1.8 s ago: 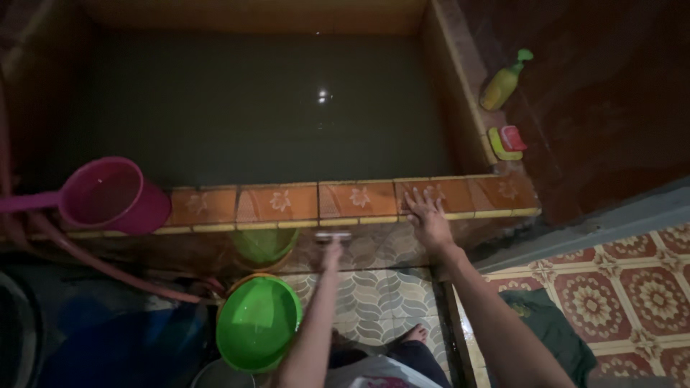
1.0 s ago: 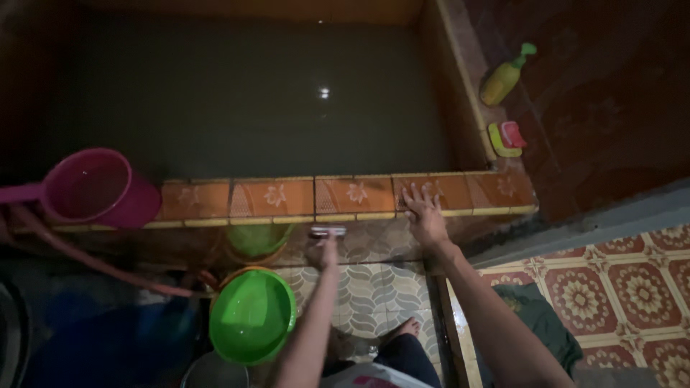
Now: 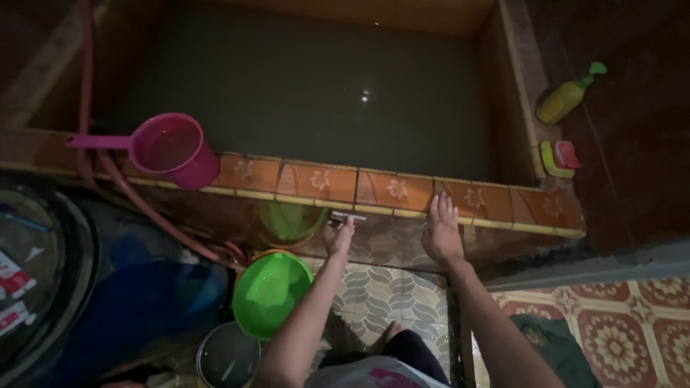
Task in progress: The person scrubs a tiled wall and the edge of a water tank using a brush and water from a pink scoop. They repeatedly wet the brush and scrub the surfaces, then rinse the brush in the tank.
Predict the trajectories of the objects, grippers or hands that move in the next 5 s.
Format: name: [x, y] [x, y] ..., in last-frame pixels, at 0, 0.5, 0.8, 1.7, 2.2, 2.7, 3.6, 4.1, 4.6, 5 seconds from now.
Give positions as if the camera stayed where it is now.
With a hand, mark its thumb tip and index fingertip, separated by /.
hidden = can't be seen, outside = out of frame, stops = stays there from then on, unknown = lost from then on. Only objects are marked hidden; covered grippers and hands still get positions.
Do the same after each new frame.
small scrub brush: [347, 218] [310, 222] [293, 223] [298, 209] [258, 217] [244, 213] [203, 212] [230, 214] [252, 217] [207, 212]
left hand: [348, 216]/[342, 225] [311, 220]/[310, 226] [296, 214]/[294, 223] [299, 208]/[297, 222] [259, 210]/[255, 224] [238, 213]/[237, 218] [203, 210]/[206, 217] [226, 207]/[216, 214] [247, 215]/[253, 222] [207, 210]/[211, 214]
right hand: [431, 229]/[438, 198] [379, 235]/[376, 199] [373, 233]/[371, 195] [370, 221]/[376, 189] [366, 222]/[369, 189] [313, 222]/[315, 186] [317, 223]/[318, 186] stops

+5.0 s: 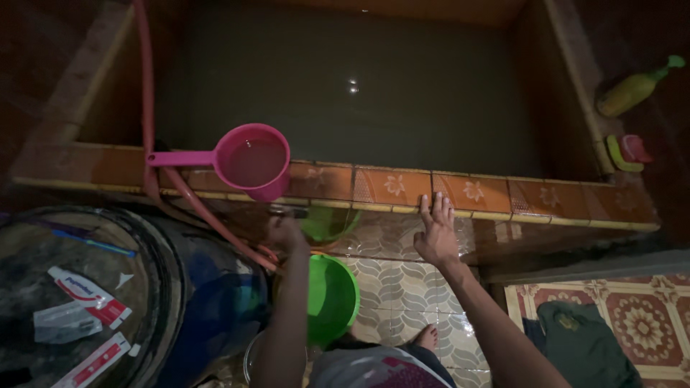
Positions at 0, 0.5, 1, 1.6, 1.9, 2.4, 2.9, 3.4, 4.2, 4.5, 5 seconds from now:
small scrub brush: [288, 210] [287, 214] [323, 218] [395, 223] [337, 219] [323, 225] [346, 227] [415, 243] [422, 236] [466, 236] [435, 242]
left hand: [289, 209]/[291, 213] [290, 208]/[289, 218] [318, 209]/[323, 221] [393, 216]/[394, 225] [344, 216]/[344, 222] [332, 218]/[328, 223] [347, 221]/[348, 221] [413, 238]/[404, 240] [413, 214]/[410, 205] [400, 202]/[398, 182] [392, 202]/[390, 182]
right hand: [422, 234]/[426, 196] [424, 234]/[427, 196] [428, 236]/[433, 198] [453, 242]/[453, 202] [481, 239]/[483, 200] [478, 242]/[473, 203] [481, 247]/[479, 206] [475, 247]/[478, 225] [432, 233]/[425, 238] [467, 234]/[457, 236] [445, 240]/[439, 244]

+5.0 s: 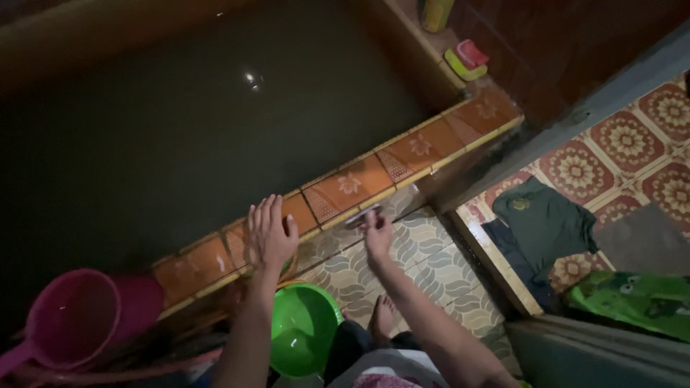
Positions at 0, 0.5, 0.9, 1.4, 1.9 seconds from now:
small scrub brush: [364, 218] [362, 216] [332, 230] [335, 228] [390, 210]
left hand: [288, 215]/[277, 196] [284, 215]/[275, 195] [284, 214]/[274, 194] [282, 216]/[272, 196] [299, 206]/[285, 196]
right hand: [371, 211]/[369, 217] [371, 210]/[368, 215] [343, 224]/[342, 226] [343, 220]/[344, 224] [387, 206]/[385, 203]

